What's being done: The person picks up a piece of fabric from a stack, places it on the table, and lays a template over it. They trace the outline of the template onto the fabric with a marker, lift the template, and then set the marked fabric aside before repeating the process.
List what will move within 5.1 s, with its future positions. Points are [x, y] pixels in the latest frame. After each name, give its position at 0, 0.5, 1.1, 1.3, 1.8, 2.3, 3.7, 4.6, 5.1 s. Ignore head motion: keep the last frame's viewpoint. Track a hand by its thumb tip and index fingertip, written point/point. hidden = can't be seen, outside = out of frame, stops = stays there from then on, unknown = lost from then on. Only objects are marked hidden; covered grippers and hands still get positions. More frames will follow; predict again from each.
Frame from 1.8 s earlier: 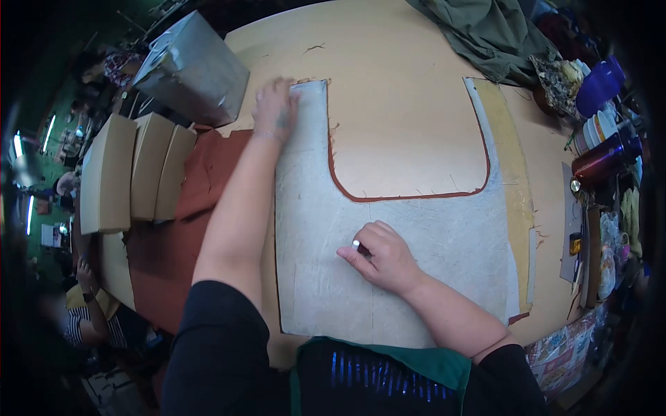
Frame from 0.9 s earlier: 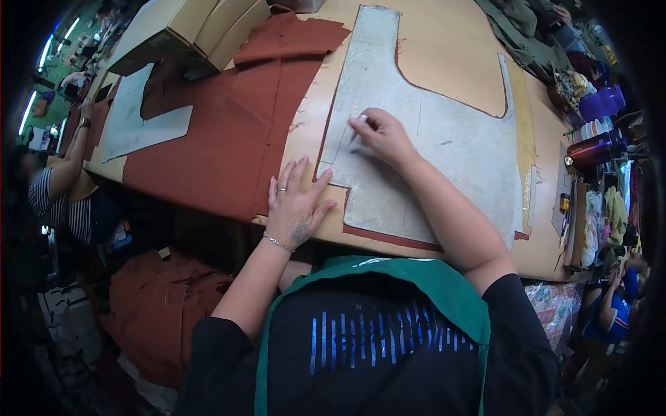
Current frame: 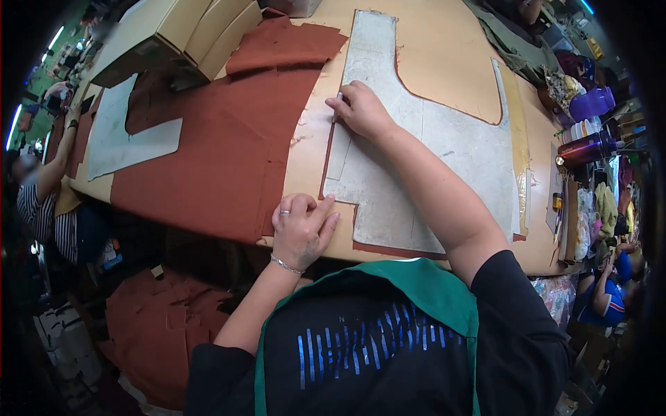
white marker pen: [338, 102] [329, 124] [367, 23] [366, 7] [361, 6] [351, 40] [405, 29] [417, 82] [498, 117]
right hand: [329, 103]/[342, 104] [322, 121]/[336, 121] [360, 16]/[366, 26] [360, 3]/[365, 12] [355, 2]/[362, 9] [344, 39]/[351, 45] [401, 29]/[402, 29] [414, 85]/[413, 85] [493, 114]/[490, 118]

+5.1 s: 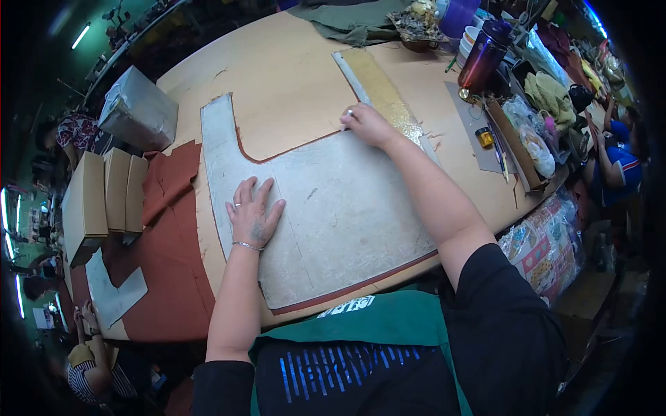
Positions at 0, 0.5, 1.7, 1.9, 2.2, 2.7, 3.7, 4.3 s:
white marker pen: [349, 115] [358, 111] [357, 44] [393, 74] [443, 133] [459, 207] [444, 141] hidden
left hand: [282, 205]/[269, 183] [372, 180]/[361, 151] [377, 177]/[365, 150] [377, 179]/[365, 150] [377, 180]/[366, 150] [384, 190]/[367, 151] [291, 164]/[280, 149] unknown
right hand: [340, 119]/[344, 122] [352, 113]/[356, 118] [357, 39]/[354, 48] [395, 67]/[390, 75] [447, 127]/[439, 130] [456, 207]/[451, 210] [434, 143]/[436, 142] [343, 36]/[345, 50]

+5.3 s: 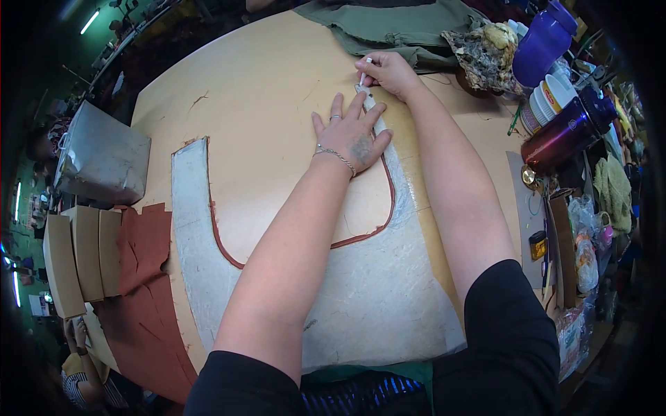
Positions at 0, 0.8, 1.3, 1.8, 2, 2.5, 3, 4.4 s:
grey bag template with yellow taped edge: [338, 286] [338, 286] [328, 283] [353, 294] [354, 299] [358, 314] [402, 334] [325, 302]
white marker pen: [365, 69] [418, 105] [470, 191] [502, 277] [507, 283] [534, 300] [568, 345] hidden
rust-red bag-shaped fabric piece: [354, 240] [354, 240] [354, 240] [354, 240] [354, 240] [354, 240] [354, 240] outside
left hand: [386, 135]/[380, 106] [313, 186]/[315, 164] [205, 333]/[193, 322] [215, 346]/[205, 331] [214, 349]/[206, 338] [222, 362]/[218, 345] [253, 362]/[253, 344] unknown
right hand: [355, 64]/[359, 72] [415, 97]/[413, 96] [478, 221]/[483, 216] [491, 280]/[500, 277] [493, 283]/[501, 279] [518, 302]/[518, 282] [556, 346]/[568, 313] [461, 271]/[466, 270]

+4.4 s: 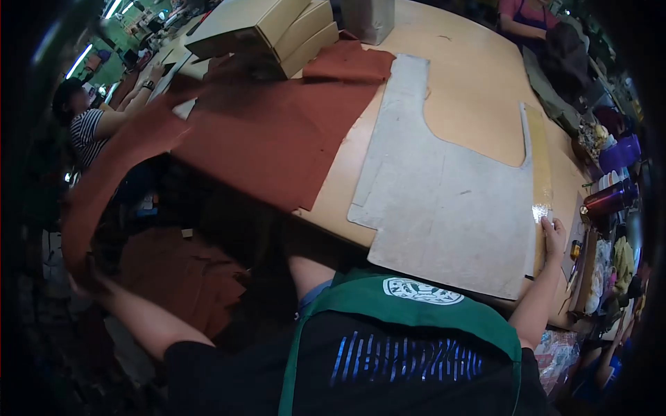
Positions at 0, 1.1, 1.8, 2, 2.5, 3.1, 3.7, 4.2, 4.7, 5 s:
grey bag template with yellow taped edge: [458, 192] [454, 196] [454, 193] [453, 193] [452, 194] [451, 193] [385, 149] stops
white marker pen: hidden [548, 222] [549, 228] [548, 229] [549, 229] [549, 228] [553, 242] [519, 243] [524, 242] [532, 244]
rust-red bag-shaped fabric piece: [114, 161] [186, 280] stops
rust-red bag-shaped fabric piece: [265, 130] [265, 130] [269, 125] [266, 127] [263, 121] [234, 98] [468, 191] [451, 176] [449, 181] [454, 182]
left hand: [72, 267]/[71, 260] [266, 162]/[251, 148] [327, 123]/[314, 122] [319, 123]/[310, 122] [220, 111]/[225, 113] [221, 23]/[242, 25] [468, 224]/[473, 192] [382, 172]/[375, 166] [350, 127]/[334, 109] [340, 111]/[324, 96]
right hand: [543, 219]/[543, 223] [541, 218]/[543, 224] [541, 219]/[542, 225] [540, 219]/[542, 225] [541, 219]/[542, 225] [541, 220]/[543, 224] [548, 231]/[541, 239] [512, 240]/[520, 242] [517, 240]/[526, 242] [527, 238]/[534, 239]

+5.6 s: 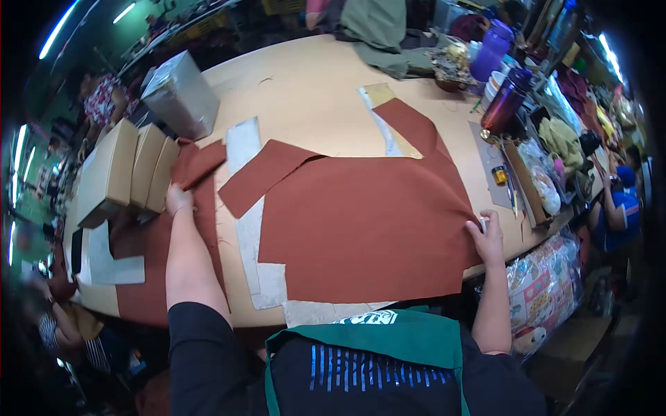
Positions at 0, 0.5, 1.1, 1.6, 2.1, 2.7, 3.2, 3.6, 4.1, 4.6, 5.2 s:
grey bag template with yellow taped edge: [252, 234] [252, 234] [252, 234] [252, 234] [252, 234] [252, 234] [252, 234] [252, 234] [252, 234] [365, 304] [468, 189]
white marker pen: [484, 223] [504, 227] [496, 243] [530, 232] [495, 210] [457, 189] [462, 225] [461, 232] [475, 194] [473, 186] [490, 182]
rust-red bag-shaped fabric piece: [364, 224] [377, 230] [387, 230] [410, 241] [312, 38] [345, 212] [348, 228] [352, 226] [348, 230] [355, 229] [351, 236]
left hand: [189, 188]/[180, 188] [293, 254]/[267, 241] [293, 247]/[281, 246] [293, 260]/[302, 242] [121, 47]/[141, 48] [244, 242]/[246, 235] [283, 278]/[264, 255] [265, 278]/[267, 281] [248, 273]/[246, 287] [249, 260]/[244, 274] [307, 289]/[278, 258]
right hand: [471, 224]/[483, 215] [491, 229]/[500, 218] [486, 243]/[494, 249] [524, 231]/[515, 216] [473, 15]/[467, 11] [444, 194]/[442, 192] [448, 228]/[450, 218] [449, 236]/[452, 232] [464, 192]/[467, 198] [460, 182]/[455, 186] [477, 175]/[472, 179]

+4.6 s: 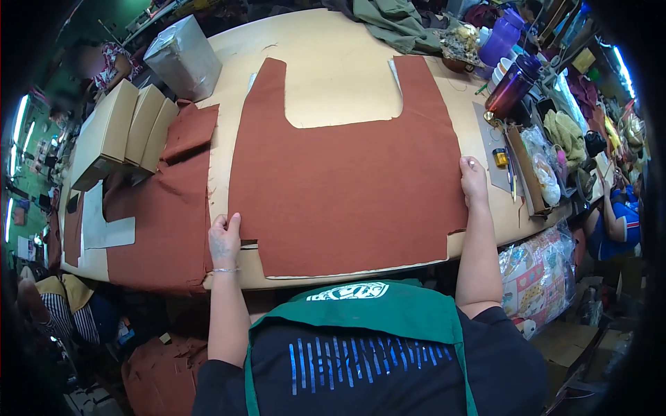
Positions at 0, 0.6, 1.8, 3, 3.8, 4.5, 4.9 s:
grey bag template with yellow taped edge: [354, 275] [453, 160] [532, 83] [524, 72] [472, 49] [536, 102] [543, 135]
white marker pen: [472, 163] [491, 159] [534, 150] [534, 152] [534, 152] [581, 208] [595, 253]
rust-red bag-shaped fabric piece: [349, 192] [344, 198] [369, 184] [362, 195] [333, 204] [352, 184] [342, 188]
left hand: [238, 219]/[232, 233] [295, 250]/[267, 217] [428, 163]/[408, 142] [382, 80]/[376, 67] [235, 81]/[233, 70] [425, 133]/[405, 118] [389, 112]/[378, 103]
right hand: [459, 158]/[454, 161] [478, 151]/[472, 154] [535, 131]/[529, 131] [537, 133]/[531, 133] [535, 133]/[529, 134] [583, 184]/[579, 182] [599, 232]/[597, 226]

